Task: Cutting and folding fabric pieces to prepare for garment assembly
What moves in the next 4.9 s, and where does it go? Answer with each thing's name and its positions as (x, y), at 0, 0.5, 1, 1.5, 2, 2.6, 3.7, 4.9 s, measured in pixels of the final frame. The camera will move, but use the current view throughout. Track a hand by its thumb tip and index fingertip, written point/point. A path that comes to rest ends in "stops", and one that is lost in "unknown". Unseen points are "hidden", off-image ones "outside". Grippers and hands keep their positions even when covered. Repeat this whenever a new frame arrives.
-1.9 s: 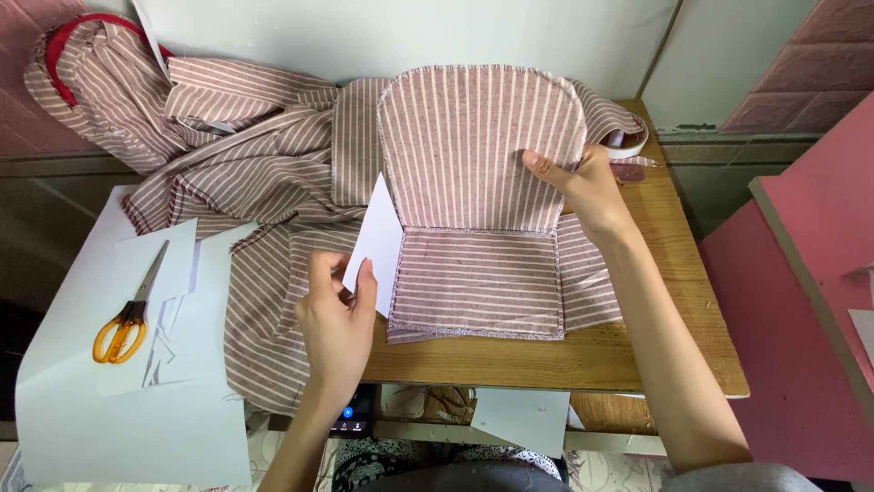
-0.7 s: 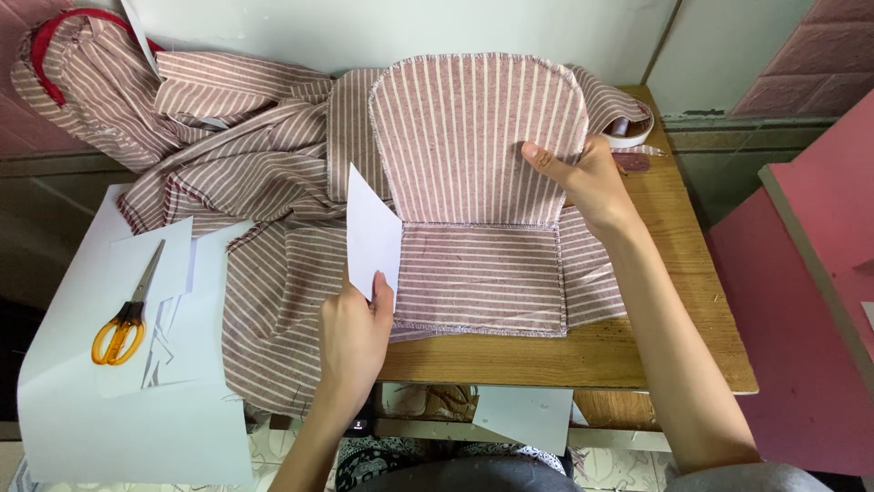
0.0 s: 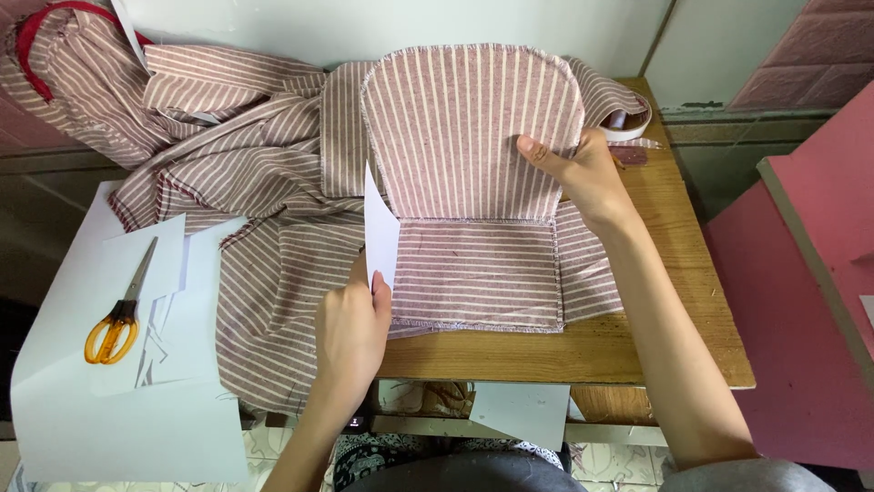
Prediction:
white paper square: (381, 232) (382, 234) (377, 234) (273, 227) (328, 260) (340, 255) (338, 248) (309, 250)
large crumpled striped cloth: (266, 217) (266, 217) (266, 217) (231, 178) (237, 200) stops
left hand: (379, 283)/(373, 294) (380, 285)/(373, 294) (377, 277)/(377, 302) (270, 257)/(280, 275) (347, 287)/(351, 324) (373, 289)/(362, 292) (382, 290)/(376, 293) (348, 288)/(333, 320)
right hand: (513, 144)/(515, 125) (512, 145)/(515, 130) (510, 141)/(513, 125) (512, 143)/(515, 127) (510, 141)/(514, 127) (512, 140)/(513, 128) (505, 198)/(523, 193) (506, 180)/(517, 172)

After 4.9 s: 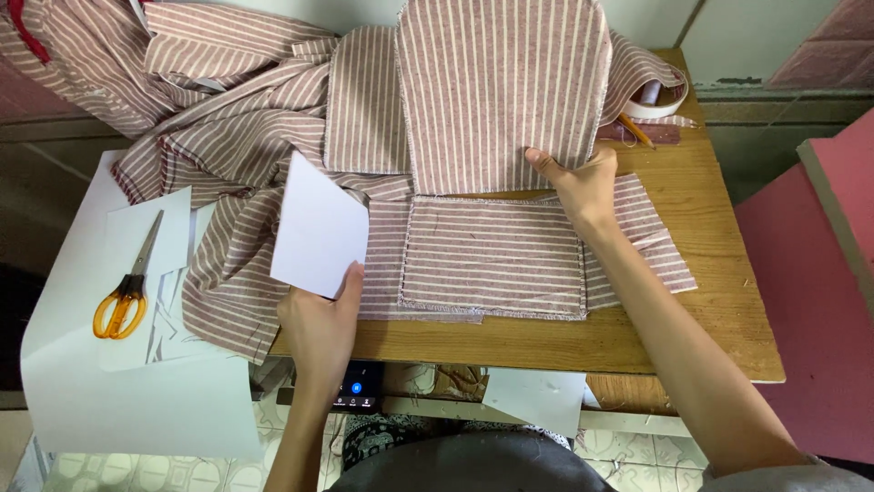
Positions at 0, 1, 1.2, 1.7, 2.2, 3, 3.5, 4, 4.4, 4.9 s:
white paper square: (320, 230) (325, 236) (305, 240) (306, 245) (274, 221) (302, 240) (302, 240) (302, 240) (306, 240) (294, 232)
striped fabric panel with rounded top: (501, 90) (518, 69) (552, 0) outside outside stops
striped rectangular panel with stitched edges: (494, 257) (494, 257) (494, 257) (494, 257) (494, 257) (494, 257) (494, 257) (494, 257) (482, 261) (559, 209)
wooden desk drawer: (471, 394) (471, 394) (471, 394) (471, 394) (471, 394) (456, 396) (462, 399) (436, 430) stops
left hand: (360, 270)/(344, 303) (340, 261)/(350, 303) (322, 263)/(327, 320) (322, 262)/(339, 307) (281, 249)/(288, 246) (332, 412)/(274, 363) (309, 411)/(275, 372) unknown
right hand: (527, 159)/(539, 151) (538, 136)/(551, 144) (552, 83)/(585, 57) (448, 47)/(482, 26) (466, 221)/(466, 177) (480, 272)/(481, 241) (564, 442)/(588, 395) (568, 427)/(575, 430) (472, 266)/(473, 196) (560, 169)/(559, 145)

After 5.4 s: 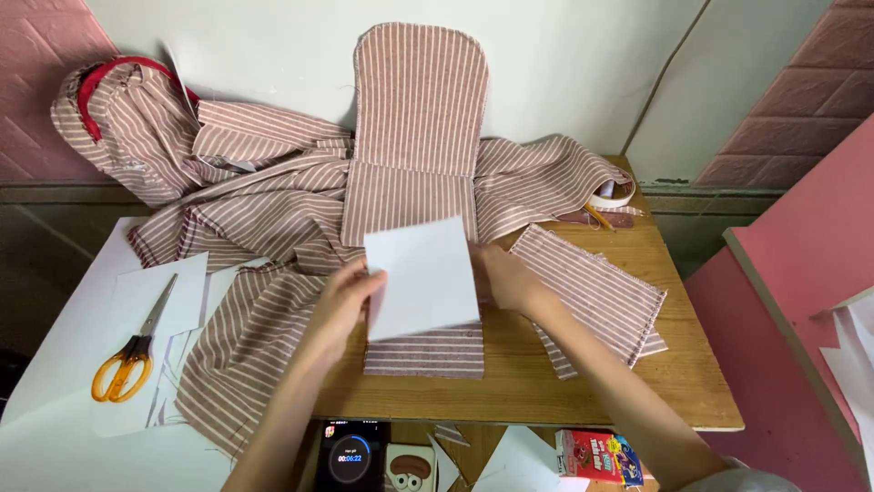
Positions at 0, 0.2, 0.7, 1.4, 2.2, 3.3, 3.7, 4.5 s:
white paper square: (421, 279) (431, 316) (384, 285) (378, 282) (382, 288) (453, 347) (457, 349) (449, 349)
striped fabric square: (425, 348) (427, 373) (456, 335) (456, 338) (454, 341) (604, 210) (588, 233) (546, 236)
left hand: (385, 277)/(386, 268) (395, 308)/(394, 305) (348, 281)/(359, 288) (346, 282)/(360, 279) (347, 284)/(359, 283) (427, 314)/(426, 319) (429, 318)/(412, 332) (405, 299)/(402, 311)
right hand: (473, 290)/(462, 264) (461, 296)/(451, 281) (489, 312)/(478, 285) (533, 382)/(531, 397) (527, 382)/(531, 400) (659, 179)/(621, 178) (644, 197)/(610, 194) (563, 223)/(545, 231)

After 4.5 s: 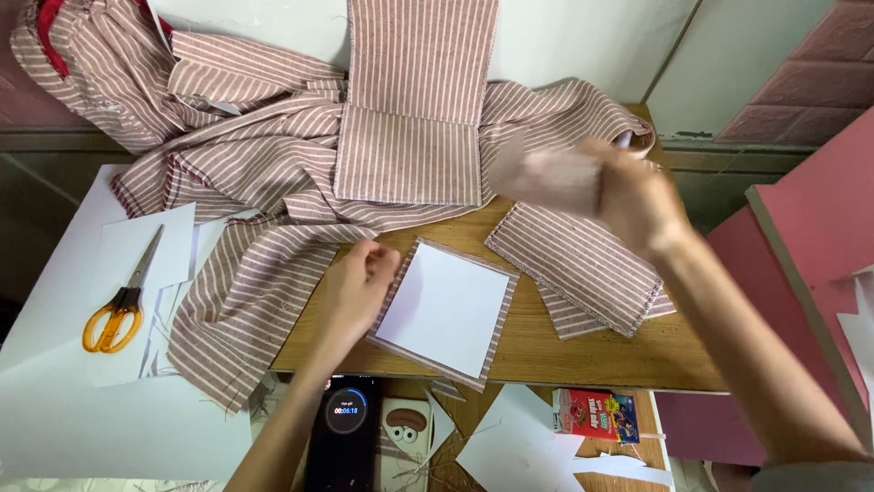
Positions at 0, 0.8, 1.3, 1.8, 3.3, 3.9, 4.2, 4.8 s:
white paper square: (444, 309) (447, 312) (443, 293) (281, 222) (265, 246) stops
striped fabric square: (549, 178) (473, 245) (527, 193) (373, 306) (395, 344) (416, 340) (445, 324) (445, 324)
left hand: (399, 257)/(395, 270) (401, 329)/(387, 298) (396, 310)/(391, 293) (227, 243)/(218, 237) (408, 256)/(414, 252) (390, 312)/(386, 290) (361, 301)/(356, 291) (440, 305)/(439, 307)
right hand: (571, 175)/(550, 184) (539, 215)/(519, 218) (595, 151)/(581, 148) (462, 288)/(443, 302) (431, 266)/(438, 255) (468, 262)/(462, 251) (548, 220)/(548, 199) (605, 180)/(617, 178)

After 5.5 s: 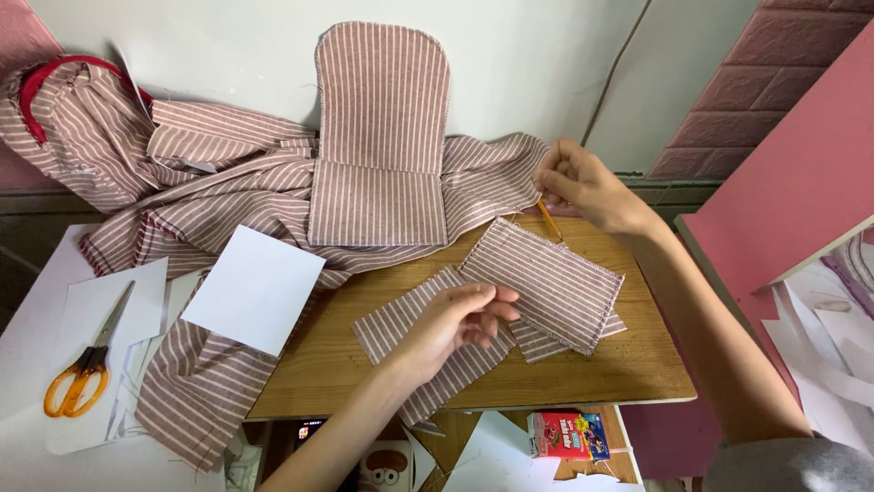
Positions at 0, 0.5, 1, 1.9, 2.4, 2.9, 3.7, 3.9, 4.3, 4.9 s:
striped fabric square: (417, 335) (417, 335) (417, 335) (417, 335) (417, 335) (420, 343) (439, 362) (443, 361) (450, 334) (446, 326)
needle with white thread: (535, 195) (510, 237) (508, 239) (404, 276) outside (322, 297) (324, 304) stops
left hand: (494, 291)/(516, 296) (485, 269)/(499, 267) (495, 265)/(512, 258) (314, 217)/(292, 167) (23, 263)/(30, 293) (346, 301)/(350, 317) (439, 285)/(446, 280) (451, 294)/(455, 285) (460, 286)/(461, 267) (458, 277)/(467, 273)
right hand: (537, 176)/(535, 174) (515, 223)/(508, 193) (513, 221)/(503, 191) (482, 312)/(461, 333) (473, 292)/(475, 301) (440, 304)/(450, 280) (455, 326)/(467, 305) (461, 318)/(467, 305) (467, 297)/(471, 292) (462, 292)/(474, 286)

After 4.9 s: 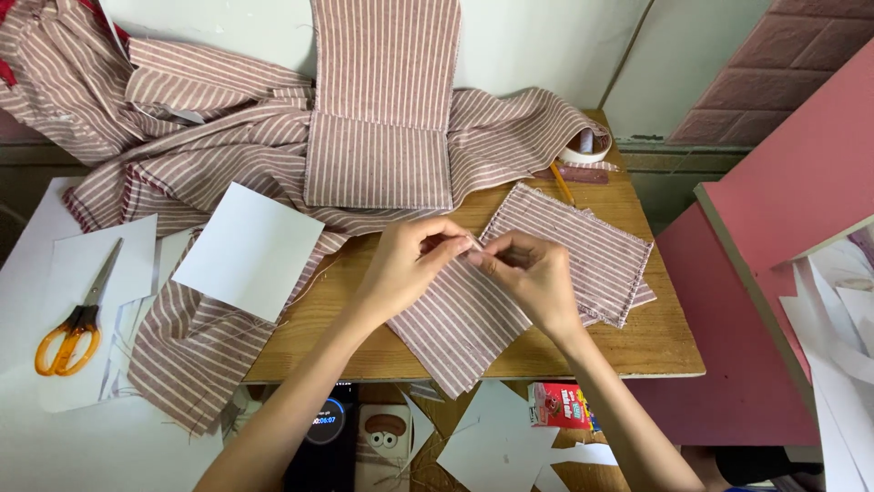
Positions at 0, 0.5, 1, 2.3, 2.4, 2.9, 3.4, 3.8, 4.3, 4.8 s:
striped fabric square: (459, 317) (467, 275) (484, 265) (493, 276) (491, 278) (492, 288) (441, 323) (436, 326) stops
left hand: (465, 245)/(474, 242) (422, 226)/(427, 215) (407, 234)/(406, 224) (410, 263)/(411, 252) (408, 262)/(411, 253) (401, 267)/(404, 259) (389, 252)/(387, 245) (388, 269)/(393, 255) (389, 275)/(398, 263) (390, 275)/(397, 264)
right hand: (469, 262)/(482, 256) (510, 275)/(519, 278) (526, 278)/(538, 280) (554, 283)/(580, 296) (552, 286)/(580, 297) (552, 293)/(582, 298) (495, 283)/(504, 263) (502, 283)/(501, 267) (516, 278)/(498, 273) (519, 280)/(500, 276)

